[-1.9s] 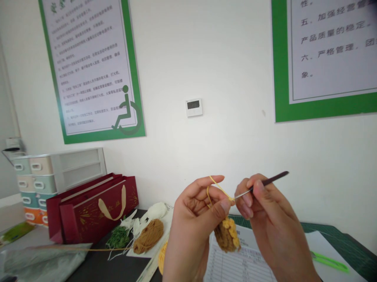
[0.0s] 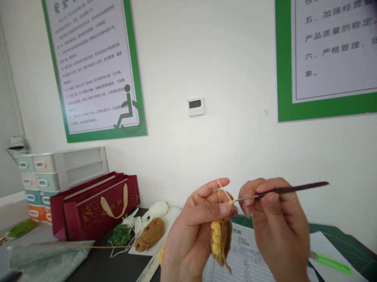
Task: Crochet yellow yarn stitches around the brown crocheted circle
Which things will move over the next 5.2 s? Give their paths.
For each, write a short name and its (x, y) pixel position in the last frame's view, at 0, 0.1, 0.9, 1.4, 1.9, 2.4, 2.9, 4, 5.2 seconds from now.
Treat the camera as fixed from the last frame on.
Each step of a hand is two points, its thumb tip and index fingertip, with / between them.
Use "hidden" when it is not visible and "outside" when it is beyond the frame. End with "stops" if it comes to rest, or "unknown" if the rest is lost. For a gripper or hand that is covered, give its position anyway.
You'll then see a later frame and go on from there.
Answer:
dark-handled crochet hook: (276, 191) (262, 188) (275, 185) (299, 208) (266, 236) (292, 198) (252, 192) (278, 192) (289, 188)
brown crocheted circle with yellow edging: (221, 239) (223, 239) (230, 229) (229, 228) (234, 234) (224, 229) (222, 218) (223, 242) (227, 226)
yellow working yarn strand: (223, 189) (224, 190) (220, 185) (219, 184) (221, 184) (216, 184) (214, 181) (223, 195) (222, 187)
left hand: (232, 210)/(228, 183) (234, 209)/(230, 183) (233, 197)/(224, 180) (231, 197)/(221, 180) (234, 201)/(223, 178) (229, 197)/(218, 178) (233, 193)/(222, 178) (238, 219)/(230, 196) (233, 201)/(224, 185)
right hand: (267, 190)/(261, 195) (263, 184)/(255, 198) (258, 187)/(254, 188) (253, 201)/(252, 200) (235, 208)/(236, 209) (257, 194)/(252, 195) (239, 184)/(239, 202) (270, 193)/(261, 199) (259, 190)/(254, 192)

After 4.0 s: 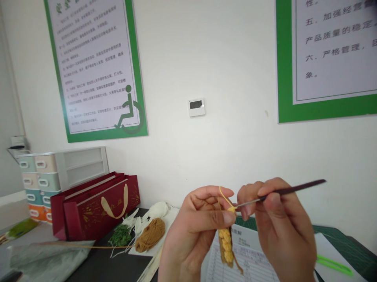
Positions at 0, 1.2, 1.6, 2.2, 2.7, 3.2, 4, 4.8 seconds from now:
dark-handled crochet hook: (280, 193) (290, 189) (301, 228) (261, 239) (259, 184) (252, 187) (253, 190) (269, 246)
brown crocheted circle with yellow edging: (226, 242) (229, 226) (231, 222) (231, 220) (227, 216) (225, 223) (231, 213) (241, 232)
yellow working yarn strand: (224, 196) (223, 188) (222, 186) (222, 181) (219, 186) (217, 183) (216, 183) (233, 188)
left hand: (240, 219)/(232, 196) (235, 201)/(225, 185) (234, 200)/(225, 184) (235, 193)/(225, 179) (232, 197)/(224, 187) (229, 190)/(223, 182) (229, 189)/(220, 180) (246, 203)/(235, 184)
right hand: (271, 194)/(263, 199) (260, 191)/(256, 193) (249, 207)/(246, 207) (237, 202)/(234, 205) (252, 180)/(246, 197) (245, 182)/(244, 199) (243, 183)/(240, 199) (247, 208)/(242, 221)

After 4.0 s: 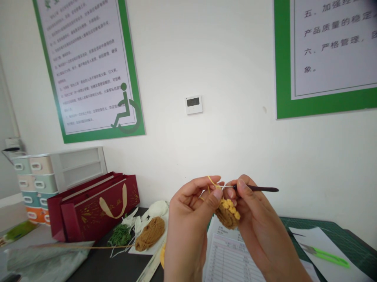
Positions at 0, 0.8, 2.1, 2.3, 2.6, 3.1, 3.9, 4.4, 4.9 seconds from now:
dark-handled crochet hook: (250, 188) (267, 246) (265, 188) (270, 185) (264, 181) (265, 182) (268, 185) (262, 186) (268, 181)
brown crocheted circle with yellow edging: (227, 213) (238, 233) (234, 217) (246, 215) (246, 209) (255, 215) (246, 221) (240, 216) (232, 215)
yellow working yarn strand: (213, 182) (230, 187) (226, 182) (226, 182) (222, 179) (213, 173) (223, 176) (219, 177) (217, 181)
left hand: (225, 188)/(217, 179) (243, 202)/(232, 183) (233, 194)/(232, 182) (228, 193)/(235, 185) (225, 189)/(225, 176) (217, 184)/(201, 153) (238, 195)/(224, 164) (241, 196)/(216, 164) (237, 198)/(216, 170)
right hand: (241, 182)/(237, 198) (244, 207)/(239, 221) (242, 184)/(240, 185) (249, 181)/(246, 180) (255, 174)/(251, 178) (257, 176)/(255, 181) (254, 182)/(251, 184) (251, 182)/(248, 185) (261, 180)/(252, 186)

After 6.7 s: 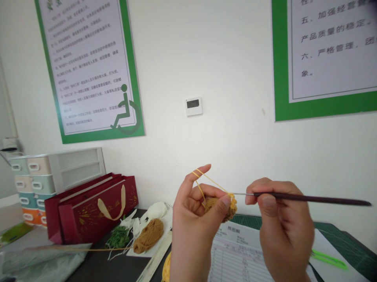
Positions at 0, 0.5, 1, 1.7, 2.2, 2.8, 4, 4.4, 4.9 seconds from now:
dark-handled crochet hook: (300, 198) (250, 186) (261, 194) (289, 193) (268, 191) (271, 183) (294, 232) (258, 237) (268, 185)
brown crocheted circle with yellow edging: (222, 207) (235, 213) (227, 213) (236, 233) (230, 216) (224, 217) (223, 214) (220, 210) (221, 208)
yellow working yarn strand: (211, 180) (216, 180) (213, 182) (222, 189) (218, 185) (220, 187) (215, 184) stops
left hand: (234, 193)/(207, 167) (236, 195)/(219, 171) (236, 195)/(218, 174) (240, 213)/(226, 175) (242, 201)/(226, 178) (234, 203)/(224, 180) (234, 204)/(219, 178) (236, 195)/(220, 175) (232, 194)/(219, 175)
right hand: (261, 194)/(255, 192) (242, 180)/(239, 195) (241, 191)/(241, 195) (276, 195)/(268, 195) (240, 192)/(242, 192) (253, 187)/(252, 188) (238, 208)/(236, 209) (234, 203)/(231, 207) (256, 182)/(248, 189)

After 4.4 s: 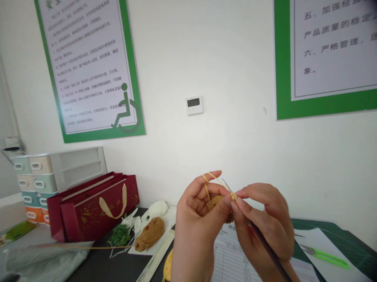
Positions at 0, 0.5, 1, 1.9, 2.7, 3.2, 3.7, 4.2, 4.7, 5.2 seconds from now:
dark-handled crochet hook: (260, 237) (270, 184) (253, 183) (262, 187) (299, 215) (259, 190) (269, 184) (280, 184) (303, 236) (274, 241)
brown crocheted circle with yellow edging: (221, 209) (222, 207) (229, 216) (229, 215) (241, 225) (228, 214) (224, 211) (221, 218) (223, 219) (225, 218)
yellow working yarn strand: (217, 180) (216, 182) (220, 180) (217, 182) (228, 189) (224, 188) (222, 186) (224, 190) (223, 189) (224, 186)
left hand: (237, 194)/(221, 174) (233, 193)/(220, 174) (226, 185)/(225, 173) (232, 192)/(222, 175) (248, 212)/(234, 180) (244, 203)/(232, 188) (243, 203)/(230, 185) (236, 206)/(229, 189) (235, 203)/(227, 185) (234, 196)/(228, 180)
right hand: (236, 202)/(232, 206) (258, 181)/(249, 188) (246, 177)/(242, 193) (250, 182)/(248, 197) (253, 207)/(253, 207) (246, 189)/(241, 198) (251, 187)/(246, 187) (259, 192)/(254, 191) (248, 214)/(242, 216) (238, 209)/(237, 215)

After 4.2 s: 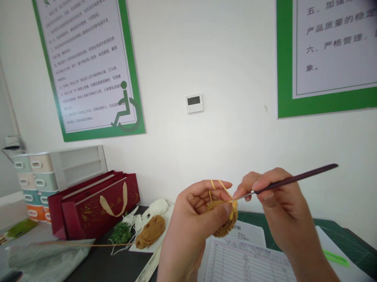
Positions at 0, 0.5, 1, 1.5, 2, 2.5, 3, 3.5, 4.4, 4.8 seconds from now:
dark-handled crochet hook: (283, 183) (307, 235) (276, 240) (271, 235) (310, 193) (289, 239) (288, 244) (272, 184) (274, 180) (301, 181)
brown crocheted circle with yellow edging: (223, 217) (224, 218) (226, 217) (226, 207) (223, 208) (224, 212) (237, 221) (232, 223) (230, 213) (229, 216)
yellow working yarn strand: (225, 189) (224, 187) (225, 184) (225, 179) (225, 184) (226, 184) (235, 187) (232, 195) (223, 180) (225, 183)
left hand: (238, 204)/(230, 187) (237, 202)/(228, 183) (235, 194)/(229, 178) (248, 193)/(228, 174) (245, 197)/(231, 182) (244, 196)/(230, 180) (252, 208)/(238, 183) (245, 210)/(235, 195) (242, 202)/(224, 170) (238, 202)/(226, 171)
right hand: (261, 190)/(256, 190) (250, 212)/(244, 215) (240, 208)/(239, 214) (243, 205)/(241, 204) (273, 188)/(265, 190) (240, 203)/(240, 209) (251, 208)/(249, 217) (272, 180)/(263, 193) (260, 181)/(254, 184) (274, 188)/(267, 187)

